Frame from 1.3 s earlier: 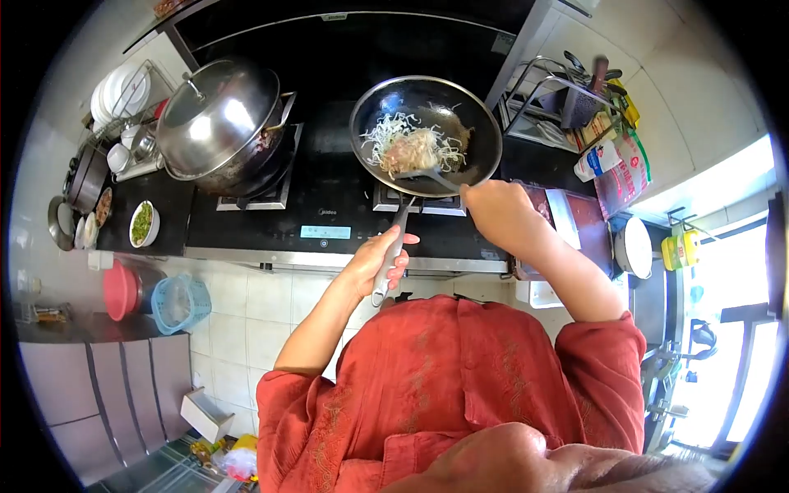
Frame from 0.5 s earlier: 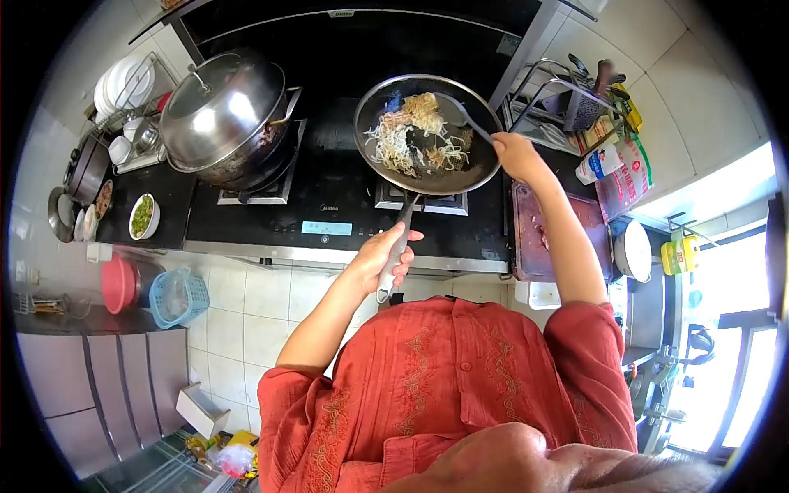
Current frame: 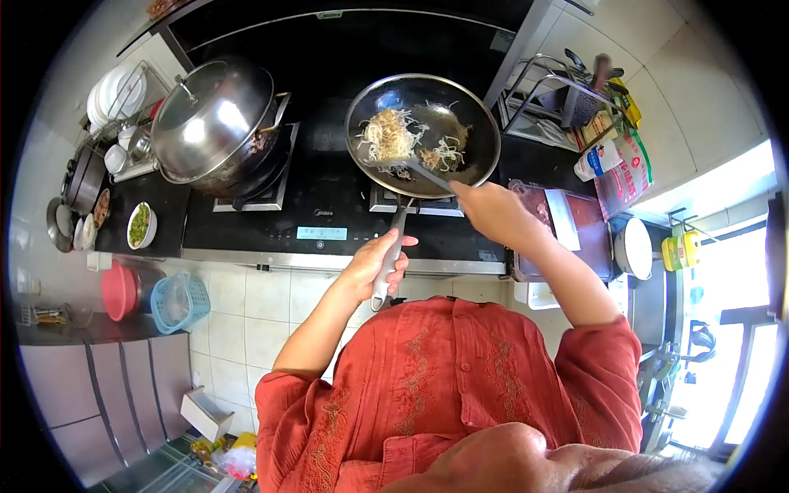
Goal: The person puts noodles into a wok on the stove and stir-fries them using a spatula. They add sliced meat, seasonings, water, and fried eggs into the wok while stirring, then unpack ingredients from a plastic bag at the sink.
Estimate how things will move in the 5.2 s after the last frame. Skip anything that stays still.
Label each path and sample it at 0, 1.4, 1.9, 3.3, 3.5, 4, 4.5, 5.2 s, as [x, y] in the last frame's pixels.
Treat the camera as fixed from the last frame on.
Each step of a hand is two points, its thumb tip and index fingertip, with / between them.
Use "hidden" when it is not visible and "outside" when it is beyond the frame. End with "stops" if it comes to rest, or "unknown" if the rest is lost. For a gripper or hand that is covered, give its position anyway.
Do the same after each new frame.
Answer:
gray spatula: [427, 175] [449, 126] [470, 175] [462, 181] [468, 190] stops
steel water ladle with orange handle: hidden hidden hidden hidden hidden [660, 380] [652, 384] [662, 357]
left hand: [395, 229]/[415, 244] [391, 228]/[411, 243] [391, 228]/[411, 244] [273, 269]/[259, 264] [313, 286]/[303, 287] [561, 312]/[559, 310] [607, 338]/[604, 336] [602, 331]/[603, 322]
right hand: [467, 200]/[461, 189] [473, 153]/[469, 144] [516, 209]/[504, 191] [493, 231]/[497, 205] [523, 251]/[530, 230] [636, 355]/[630, 358] [637, 370]/[636, 371] [638, 398]/[636, 395]

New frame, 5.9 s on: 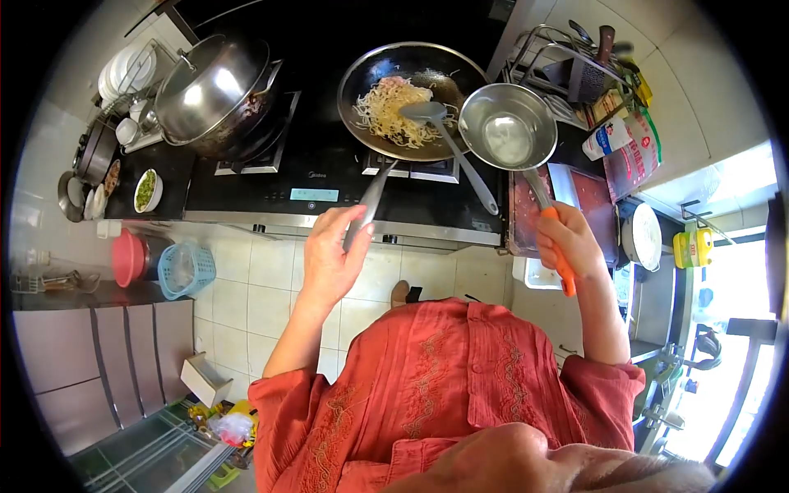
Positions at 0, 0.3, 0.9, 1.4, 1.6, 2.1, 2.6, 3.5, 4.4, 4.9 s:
gray spatula: [455, 152] [455, 152] [455, 152] [455, 152] [455, 152] [455, 152] [455, 152] [455, 152] [445, 134] [446, 146]
steel water ladle with orange handle: [508, 128] [462, 108] [428, 88] [403, 58] [413, 45] [489, 55] [546, 94] [585, 140] [578, 137] [578, 137]
left hand: [371, 231]/[365, 209] [372, 228]/[369, 205] [369, 223]/[367, 197] [366, 218]/[363, 189] [366, 214]/[362, 184] [369, 213]/[367, 185] [388, 234]/[394, 207] [529, 252]/[528, 236] [377, 206]/[372, 187] [382, 197]/[401, 210]
right hand: [541, 222]/[535, 216] [504, 197]/[500, 192] [474, 168]/[472, 165] [430, 113]/[439, 124] [430, 96]/[435, 106] [504, 112]/[511, 120] [560, 145]/[554, 147] [594, 188]/[592, 195] [471, 197]/[472, 160] [485, 151]/[485, 149]

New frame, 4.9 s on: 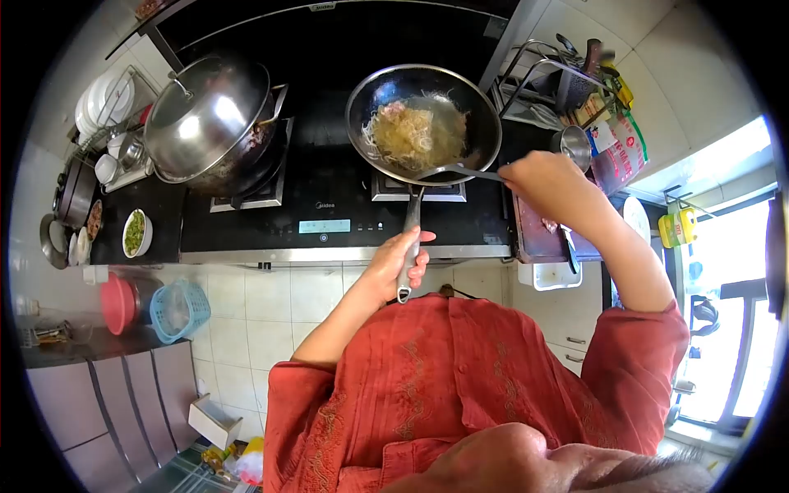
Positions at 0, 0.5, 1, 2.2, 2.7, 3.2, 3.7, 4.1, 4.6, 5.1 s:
gray spatula: [471, 173] [418, 137] [459, 137] [455, 120] [444, 123] [464, 147] [500, 155] [457, 162] [421, 128] [429, 151]
right hand: [517, 179]/[514, 177] [446, 162]/[446, 161] [492, 160]/[491, 157] [492, 136]/[486, 127] [474, 139]/[473, 137] [497, 171]/[496, 165] [547, 172]/[538, 160] [504, 167]/[494, 163] [451, 148]/[450, 147] [469, 170]/[467, 163]

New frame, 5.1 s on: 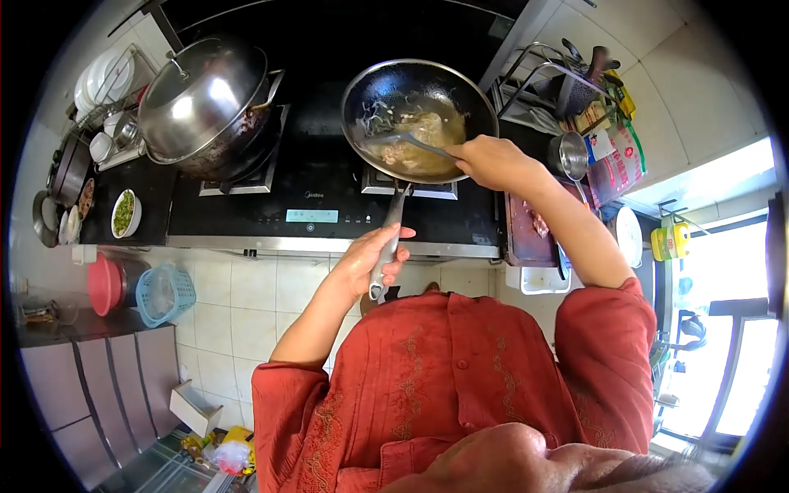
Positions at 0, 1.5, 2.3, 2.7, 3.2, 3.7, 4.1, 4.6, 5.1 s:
gray spatula: [423, 145] [465, 132] [430, 140] [441, 125] [433, 128] [430, 128] [445, 141] [474, 134] [456, 142]
right hand: [462, 166]/[460, 159] [496, 147]/[492, 140] [468, 163]/[465, 159] [479, 140]/[473, 130] [466, 148]/[466, 143] [468, 158]/[461, 146] [483, 168]/[474, 152] [501, 158]/[499, 149] [491, 165]/[485, 152]

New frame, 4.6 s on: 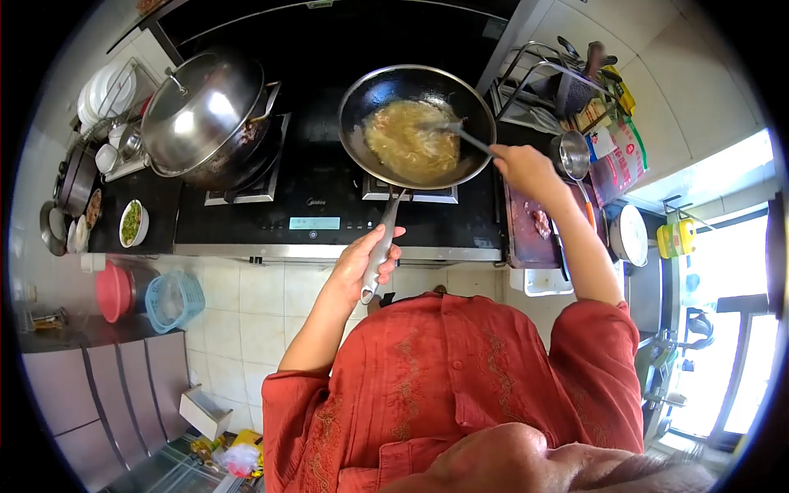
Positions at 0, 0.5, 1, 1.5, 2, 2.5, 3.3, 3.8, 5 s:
gray spatula: [469, 138] [451, 146] [469, 145] [439, 144] [459, 147] [465, 162] [456, 157] [443, 167] hidden
left hand: [381, 227]/[401, 232] [381, 226]/[401, 233] [381, 226]/[401, 232] [383, 226]/[402, 232] [378, 226]/[398, 231] [372, 224]/[393, 231] [347, 241]/[363, 241] [349, 270]/[362, 264] [164, 338]/[169, 338]
right hand: [496, 161]/[494, 152] [486, 168]/[480, 156] [500, 168]/[496, 156] [476, 175]/[469, 160] [491, 170]/[490, 159] [497, 189]/[498, 178] [479, 195]/[478, 177] [469, 206]/[467, 184] [180, 325]/[179, 316]

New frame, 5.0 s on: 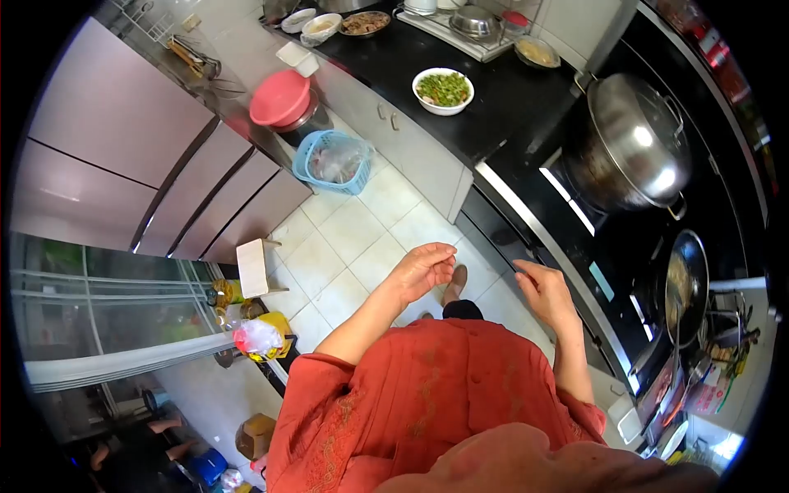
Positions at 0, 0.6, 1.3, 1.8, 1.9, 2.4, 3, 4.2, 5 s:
white bowl of fried eggs: [320, 27] [320, 27] [321, 26] [309, 28] [319, 33] [403, 158] [519, 325] [581, 465] [637, 428]
clear plastic wrap: hidden [331, 2] [318, 23] [307, 23] [317, 26] [384, 134] [545, 316] outside [655, 456]
fried egg: [320, 26] [320, 26] [320, 24] [308, 25] [317, 30] [399, 152] [519, 326] [586, 483] [693, 342]
left hand: [448, 248]/[453, 252] [368, 98]/[378, 103] [320, 34]/[315, 36] [300, 43]/[301, 40] [305, 49]/[308, 45] [374, 149]/[395, 146] [527, 265]/[530, 264] [579, 459]/[589, 460] [689, 333]/[695, 327]
right hand: [520, 276]/[518, 263] [470, 112]/[465, 107] [371, 62]/[376, 61] [373, 81]/[380, 80] [377, 87]/[383, 85] [415, 198]/[447, 191] [508, 352]/[521, 343] [564, 473]/[573, 462] [624, 448]/[624, 435]

